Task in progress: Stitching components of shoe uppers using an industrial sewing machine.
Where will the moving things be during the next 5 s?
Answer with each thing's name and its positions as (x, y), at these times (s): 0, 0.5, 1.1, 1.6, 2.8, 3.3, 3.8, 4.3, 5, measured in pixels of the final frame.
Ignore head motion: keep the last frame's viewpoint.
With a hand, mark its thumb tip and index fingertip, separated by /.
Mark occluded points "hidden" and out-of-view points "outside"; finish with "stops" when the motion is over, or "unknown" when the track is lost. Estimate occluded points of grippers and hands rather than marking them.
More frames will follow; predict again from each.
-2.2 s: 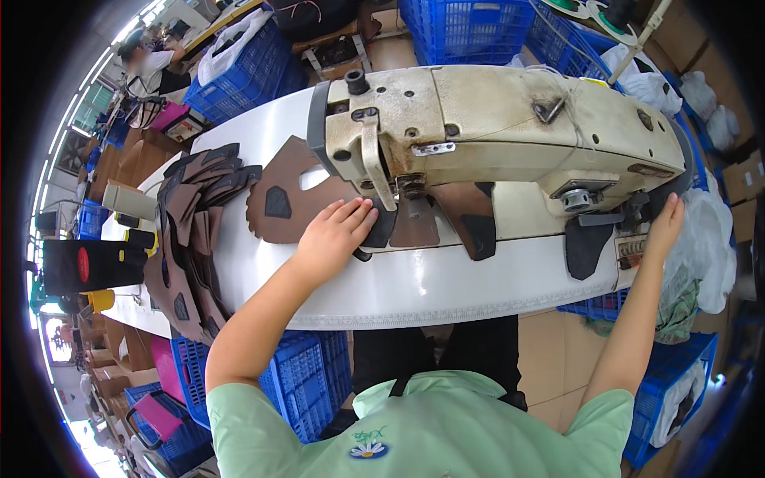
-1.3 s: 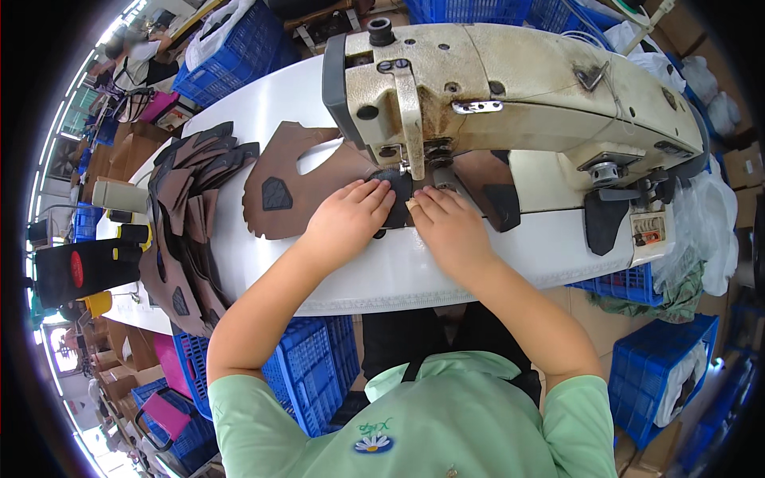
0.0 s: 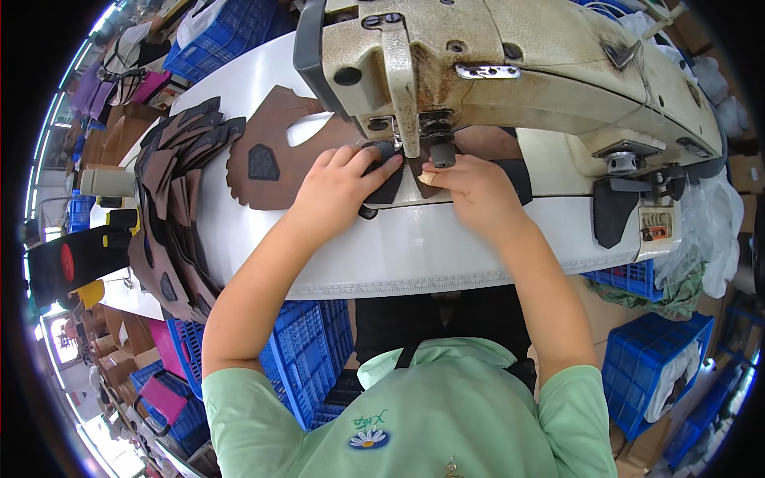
left hand: (359, 186)/(400, 160) (364, 185)/(398, 158) (363, 182)/(401, 153) (359, 188)/(396, 156) (358, 181)/(381, 159) (366, 179)/(382, 156) (358, 185)/(377, 166) (369, 180)/(382, 165) (373, 182)/(383, 170)
right hand: (450, 187)/(428, 177) (451, 185)/(429, 176) (457, 172)/(437, 164) (448, 191)/(427, 179) (439, 193)/(423, 178) (434, 191)/(422, 177) (434, 183)/(422, 173) (433, 171)/(421, 167) (428, 168)/(420, 163)

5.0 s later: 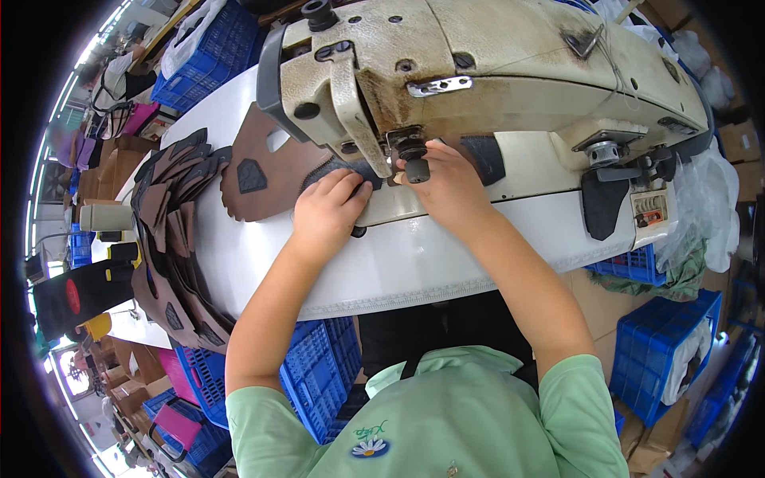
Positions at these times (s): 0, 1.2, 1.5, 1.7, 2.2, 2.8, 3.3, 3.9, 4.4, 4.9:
brown shoe upper with black patches: (305, 159) (298, 159) (298, 155) (296, 153) (297, 152) (294, 152) (293, 153) (316, 132) (307, 132) (309, 133)
left hand: (359, 201)/(368, 188) (365, 182)/(369, 178) (363, 178)/(371, 170) (364, 175)/(371, 169) (366, 173)/(371, 168) (365, 174)/(369, 168) (365, 175)/(372, 168) (377, 176)/(376, 172) (371, 173)/(377, 165) (369, 174)/(375, 166)
right hand: (411, 182)/(402, 177) (412, 168)/(402, 166) (411, 165)/(403, 164) (409, 163)/(402, 158) (412, 162)/(406, 162) (413, 165)/(412, 165) (414, 166)/(409, 165) (426, 156)/(422, 152) (413, 156)/(410, 153) (412, 156)/(405, 152)

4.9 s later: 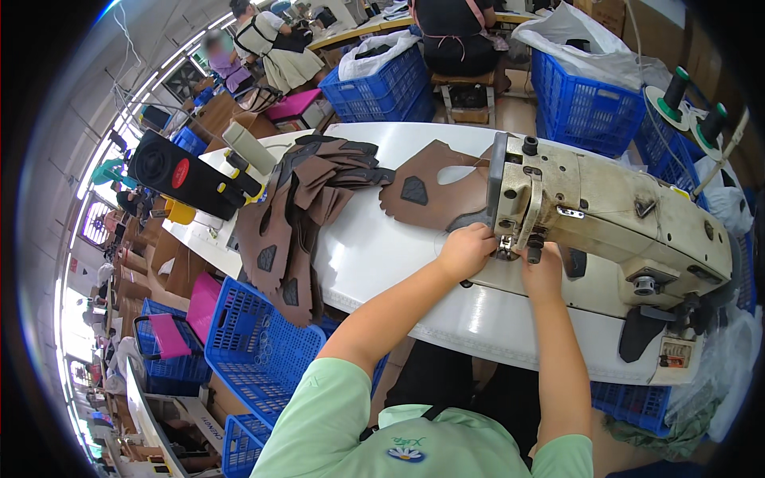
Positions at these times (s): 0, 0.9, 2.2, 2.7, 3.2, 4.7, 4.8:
orange-handled thread snips: (673, 360) (673, 360) (673, 360) (673, 360) (673, 360) (640, 385) (618, 382)
grey sewing machine handwheel: (729, 284) (724, 271) (729, 265) (729, 276) stops
right hand: (522, 252)/(518, 247) (755, 272)/(755, 265) (736, 270)/(737, 270) (721, 298)/(718, 296) (725, 305)/(717, 306) (657, 365)/(649, 361) (628, 363)/(623, 358)

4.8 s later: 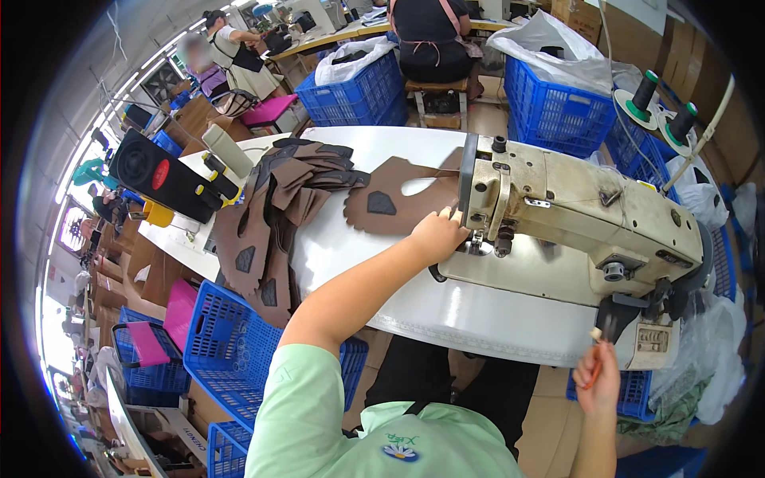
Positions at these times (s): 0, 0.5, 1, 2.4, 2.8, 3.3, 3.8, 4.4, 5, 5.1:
brown shoe upper with black patches: (424, 201) (410, 226) (415, 224) (378, 215) (380, 211) (378, 212) (373, 214) (363, 210) (367, 219) (380, 210)
orange-handled thread snips: (595, 364) (460, 267) (456, 235) (465, 277) (451, 247) (438, 232) (481, 295) (638, 340) (650, 338) (650, 338)
left hand: (454, 243)/(462, 236) (461, 252)/(459, 233) (473, 255)/(472, 229) (413, 239)/(420, 214) (404, 241)/(406, 208) (405, 241)/(409, 206) (398, 239)/(409, 216) (383, 237)/(396, 217) (393, 239)/(405, 220) (403, 239)/(413, 220)
right hand: (603, 345)/(597, 340) (443, 272)/(456, 239) (446, 226)/(497, 201) (456, 286)/(468, 262) (456, 260)/(458, 242) (447, 245)/(450, 237) (485, 305)/(494, 287) (641, 348)/(640, 330) (669, 294)/(686, 279) (669, 301)/(684, 283)

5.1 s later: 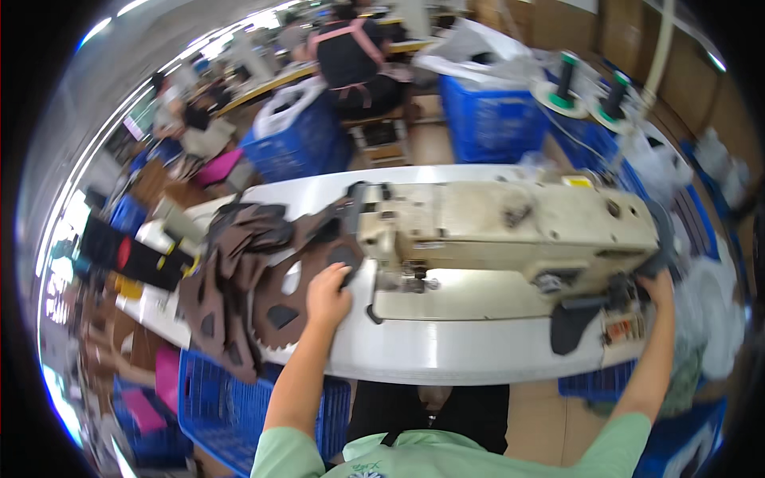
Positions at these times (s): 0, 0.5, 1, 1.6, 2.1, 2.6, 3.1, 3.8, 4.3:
brown shoe upper with black patches: (308, 269) (300, 269) (300, 270) (248, 225) (212, 287) (413, 419) (417, 399) (407, 388) (402, 381)
black shoe panel: hidden hidden hidden (625, 313) (236, 348) (439, 384) (456, 358) (411, 329) (415, 319)
left hand: (336, 291)/(342, 271) (337, 292)/(340, 273) (338, 290)/(341, 271) (262, 274)/(261, 258) (321, 379)/(280, 348) (367, 385)/(358, 348) (399, 337)/(391, 309) (392, 325)/(386, 298) (397, 324)/(392, 297)
right hand: (633, 276)/(646, 254) (636, 272)/(648, 246) (655, 256)/(675, 245) (620, 331)/(640, 313) (275, 385)/(272, 338) (450, 386)/(454, 381) (467, 368)/(468, 367) (410, 340)/(410, 323) (410, 345)/(412, 320)

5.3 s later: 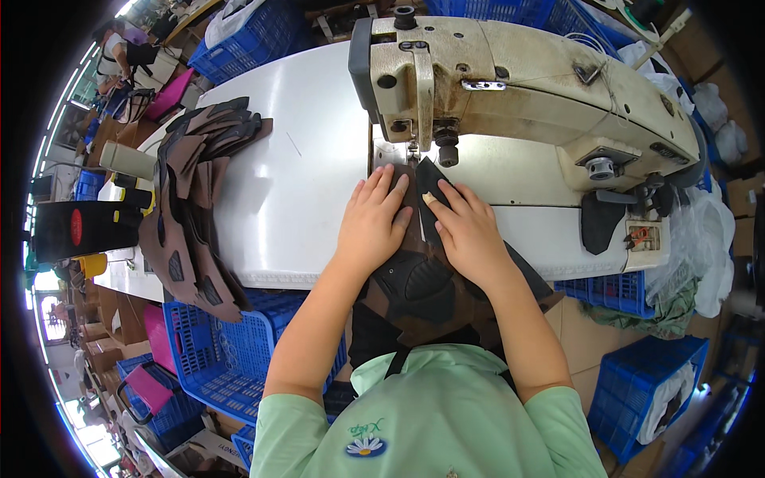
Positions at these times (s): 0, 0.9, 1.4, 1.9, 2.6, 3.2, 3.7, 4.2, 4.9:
brown shoe upper with black patches: (428, 284) (422, 279) (418, 266) (415, 265) (411, 264) (407, 261) (411, 263) (409, 260) (416, 256)
black shoe panel: (433, 197) (433, 190) (430, 185) (428, 184) (423, 185) (422, 185) (423, 185) (423, 188) (429, 183)
right hand: (440, 225)/(434, 199) (439, 221)/(430, 196) (436, 210)/(428, 186) (436, 209)/(428, 184) (429, 211)/(423, 185) (422, 211)/(421, 181) (420, 211)/(421, 181) (424, 213)/(424, 195) (429, 210)/(429, 195)

